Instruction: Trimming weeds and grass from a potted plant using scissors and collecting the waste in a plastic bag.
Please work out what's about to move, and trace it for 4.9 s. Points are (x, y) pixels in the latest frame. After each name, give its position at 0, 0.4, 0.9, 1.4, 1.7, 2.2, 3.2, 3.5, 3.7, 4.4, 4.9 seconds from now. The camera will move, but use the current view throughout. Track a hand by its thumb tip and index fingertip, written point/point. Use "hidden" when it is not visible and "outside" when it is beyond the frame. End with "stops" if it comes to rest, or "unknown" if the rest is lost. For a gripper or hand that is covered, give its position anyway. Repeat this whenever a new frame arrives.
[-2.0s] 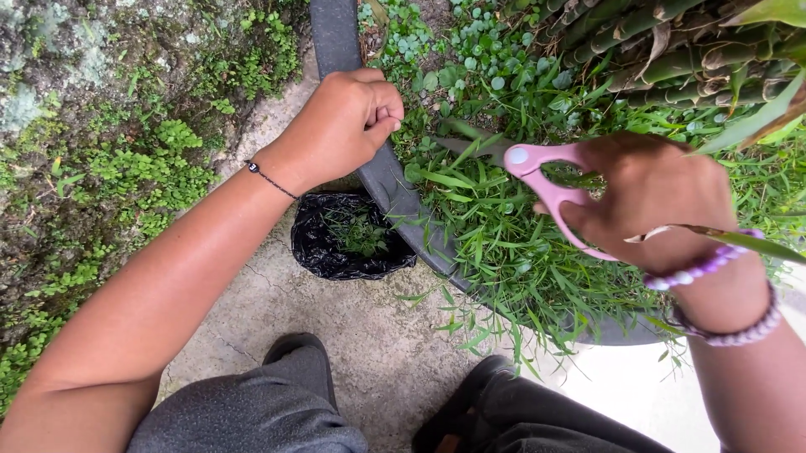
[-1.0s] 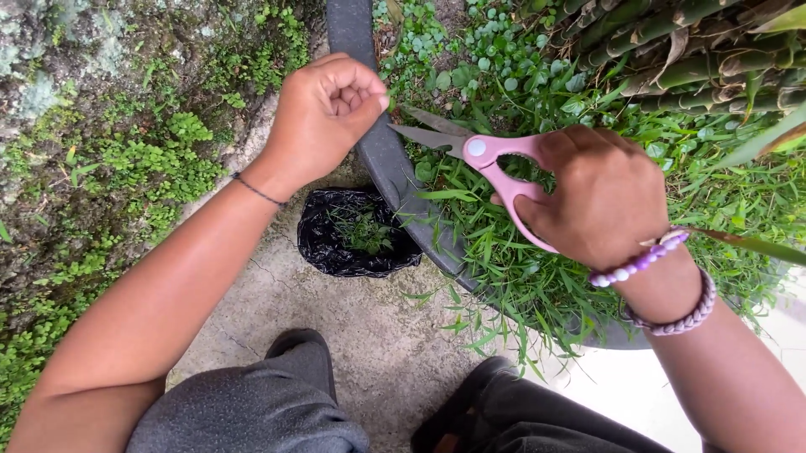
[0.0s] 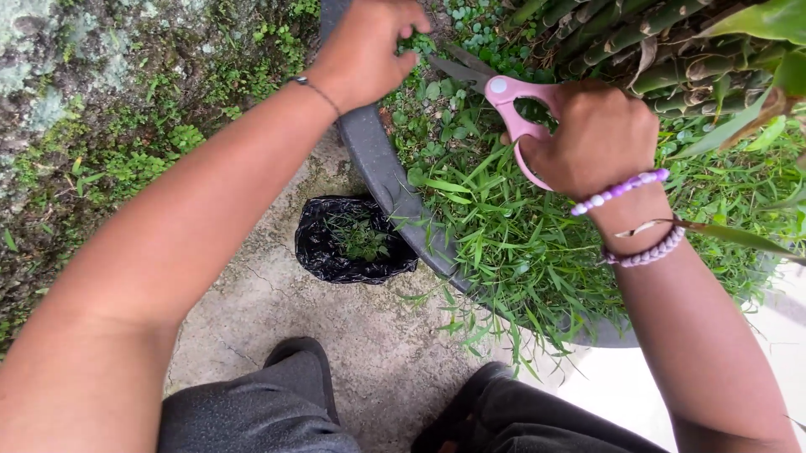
pink-handled scissors: (505, 92) (502, 84) (489, 82) (498, 87) (556, 134) (643, 204) (593, 194) (596, 190) (589, 190) (581, 187) (654, 206)
small bunch of grass sprigs: hidden hidden hidden hidden hidden hidden (510, 121) (514, 115) (515, 116) (509, 119) (486, 85)
left hand: (412, 54)/(426, 29) (422, 42)/(429, 31) (411, 31)/(417, 37) (409, 34)/(413, 53) (367, 245)/(372, 242) (357, 270)/(358, 273) (508, 120)/(513, 113) (513, 107)/(509, 118) (511, 108)/(511, 113) (512, 122)/(511, 123) (493, 87)/(489, 93)
right hand: (520, 125)/(539, 109) (521, 122)/(547, 115) (509, 119)/(547, 117) (508, 123)/(557, 102) (548, 181)/(597, 156) (634, 264)/(685, 208) (596, 237)/(630, 216) (599, 228)/(638, 200) (601, 229)/(631, 199) (600, 214)/(626, 205) (640, 244)/(692, 222)

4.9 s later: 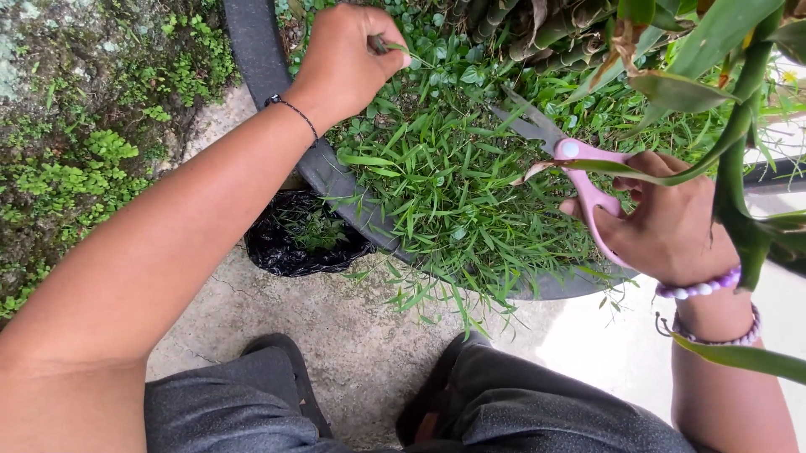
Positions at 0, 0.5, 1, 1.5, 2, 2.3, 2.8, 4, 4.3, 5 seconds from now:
pink-handled scissors: (576, 154) (526, 145) (512, 128) (467, 112) (499, 117) (543, 142) (528, 150) (518, 189) (655, 213) (516, 178)
small bunch of grass sprigs: (405, 52) (436, 66) (432, 55) (424, 48) (410, 25) (259, 154) (315, 227) hidden hidden hidden
left hand: (413, 53)/(409, 60) (441, 78)/(442, 60) (438, 59)/(432, 58) (432, 49)/(421, 55) (406, 36)/(401, 46) (267, 154)/(258, 169) (303, 244)/(307, 219) (418, 168)/(422, 144) (399, 188)/(405, 109) (381, 100)/(385, 79)
right hand: (566, 192)/(612, 165) (532, 176)/(560, 152) (534, 170)/(551, 134) (490, 154)/(507, 121) (513, 168)/(538, 119) (539, 201)/(577, 165) (529, 209)/(580, 191) (536, 227)/(560, 186) (650, 280)/(691, 212) (533, 208)/(551, 185)

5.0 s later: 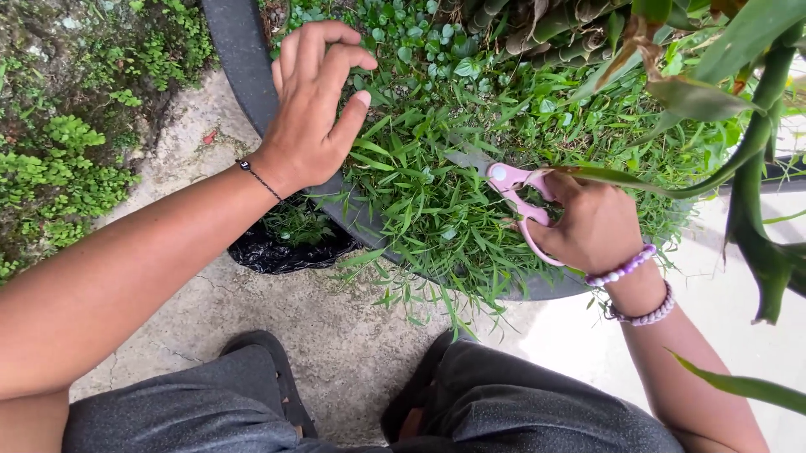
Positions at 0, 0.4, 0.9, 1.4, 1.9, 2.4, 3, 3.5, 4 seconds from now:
pink-handled scissors: (505, 177) (500, 178) (505, 178) (495, 174) (498, 178) (500, 180) (488, 164) (488, 161) (472, 158)
right hand: (521, 209)/(540, 186) (514, 209)/(534, 193) (516, 214)/(543, 191) (517, 198)/(537, 193) (517, 211)/(549, 208) (527, 204)/(546, 203) (511, 195)/(530, 169) (498, 201)/(529, 155) (505, 179)/(510, 161)

